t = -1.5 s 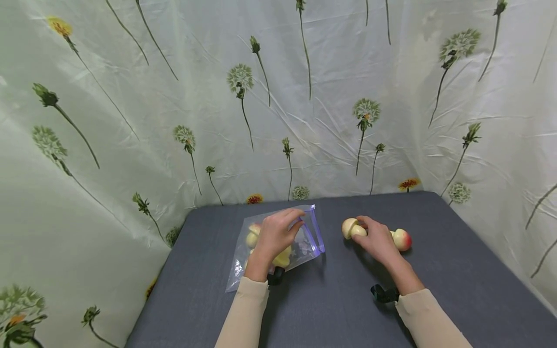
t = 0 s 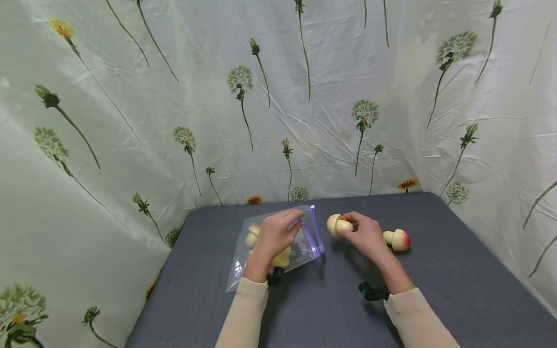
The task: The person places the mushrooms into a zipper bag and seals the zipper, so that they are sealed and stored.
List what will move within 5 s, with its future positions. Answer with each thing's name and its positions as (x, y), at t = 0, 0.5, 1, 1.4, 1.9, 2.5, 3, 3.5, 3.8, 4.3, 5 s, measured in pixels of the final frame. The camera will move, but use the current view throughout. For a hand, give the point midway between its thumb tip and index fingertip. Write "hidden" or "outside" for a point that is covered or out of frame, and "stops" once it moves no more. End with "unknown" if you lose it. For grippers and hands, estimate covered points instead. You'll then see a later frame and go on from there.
cream toy mushroom with red tip: (339, 225) (330, 225) (320, 226) (314, 226) (310, 227) (303, 230) (299, 231) (295, 247) stops
right hand: (339, 226) (328, 226) (318, 226) (311, 226) (307, 227) (303, 227) (300, 228) (297, 230) (299, 230) (308, 226) (322, 224)

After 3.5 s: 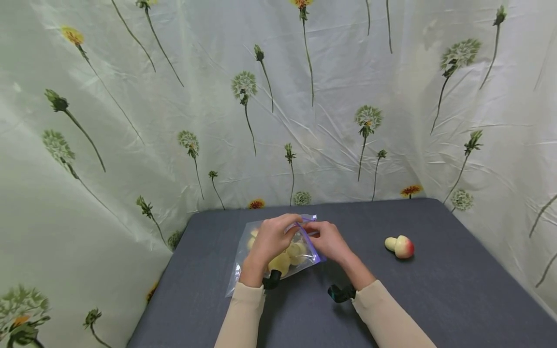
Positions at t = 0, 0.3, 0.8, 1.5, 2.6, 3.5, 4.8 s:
right hand: (299, 234) (301, 235) (310, 231) (324, 230) (368, 228) (383, 239) (383, 242)

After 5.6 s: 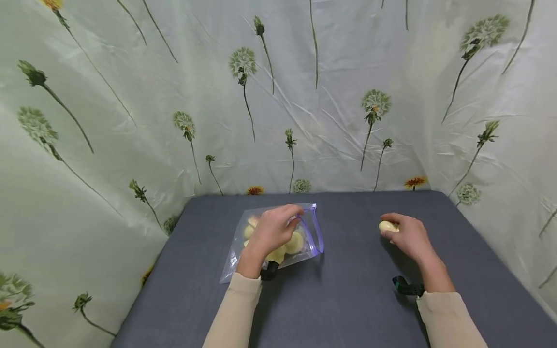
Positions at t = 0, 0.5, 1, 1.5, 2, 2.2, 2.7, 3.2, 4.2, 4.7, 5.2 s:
cream toy mushroom with red tip: (391, 229) (386, 231) (380, 229) (371, 227) (363, 226) (358, 226) (346, 226) (335, 228) (316, 235) (305, 236) (296, 237)
right hand: (381, 227) (377, 225) (371, 223) (365, 221) (358, 219) (355, 219) (345, 219) (333, 221) (314, 231) (306, 233) (300, 232)

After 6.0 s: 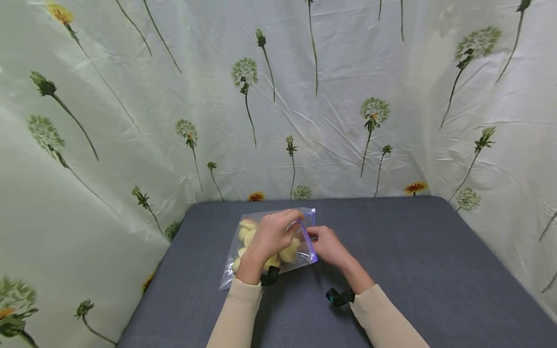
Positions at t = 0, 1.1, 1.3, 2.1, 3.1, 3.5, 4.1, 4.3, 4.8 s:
cream toy mushroom with red tip: (291, 249) (297, 264) stops
left hand: (300, 224) (302, 226) (303, 226) (306, 228) (312, 234) (314, 234) (316, 259) (321, 273) (315, 277)
right hand: (295, 243) (312, 235) (316, 232) (320, 220) (318, 216) stops

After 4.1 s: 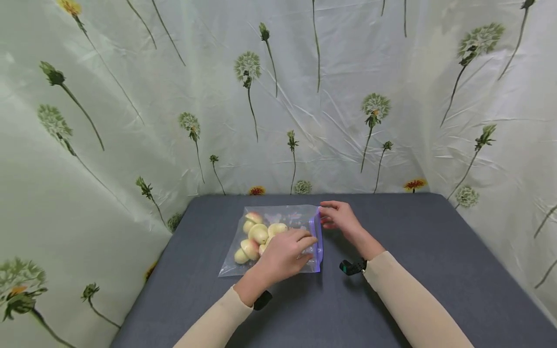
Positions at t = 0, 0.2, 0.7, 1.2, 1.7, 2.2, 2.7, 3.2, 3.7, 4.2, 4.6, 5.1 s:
left hand: (313, 250) (318, 264) (313, 268) (313, 286) (312, 293) (313, 293) (318, 276) (306, 224) (306, 203) (306, 200) (307, 202) (309, 204)

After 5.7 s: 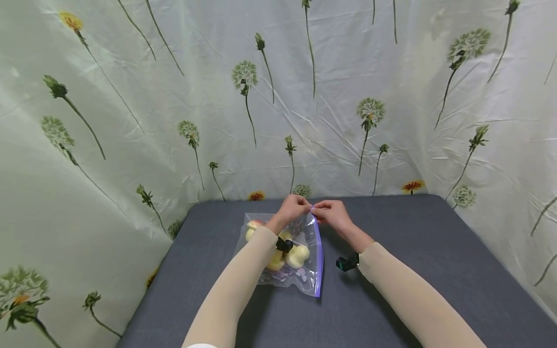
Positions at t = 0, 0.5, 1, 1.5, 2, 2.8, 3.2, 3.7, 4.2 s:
right hand: (310, 210) (308, 210) (308, 212) (308, 214) (308, 216) (309, 220) (309, 222) stops

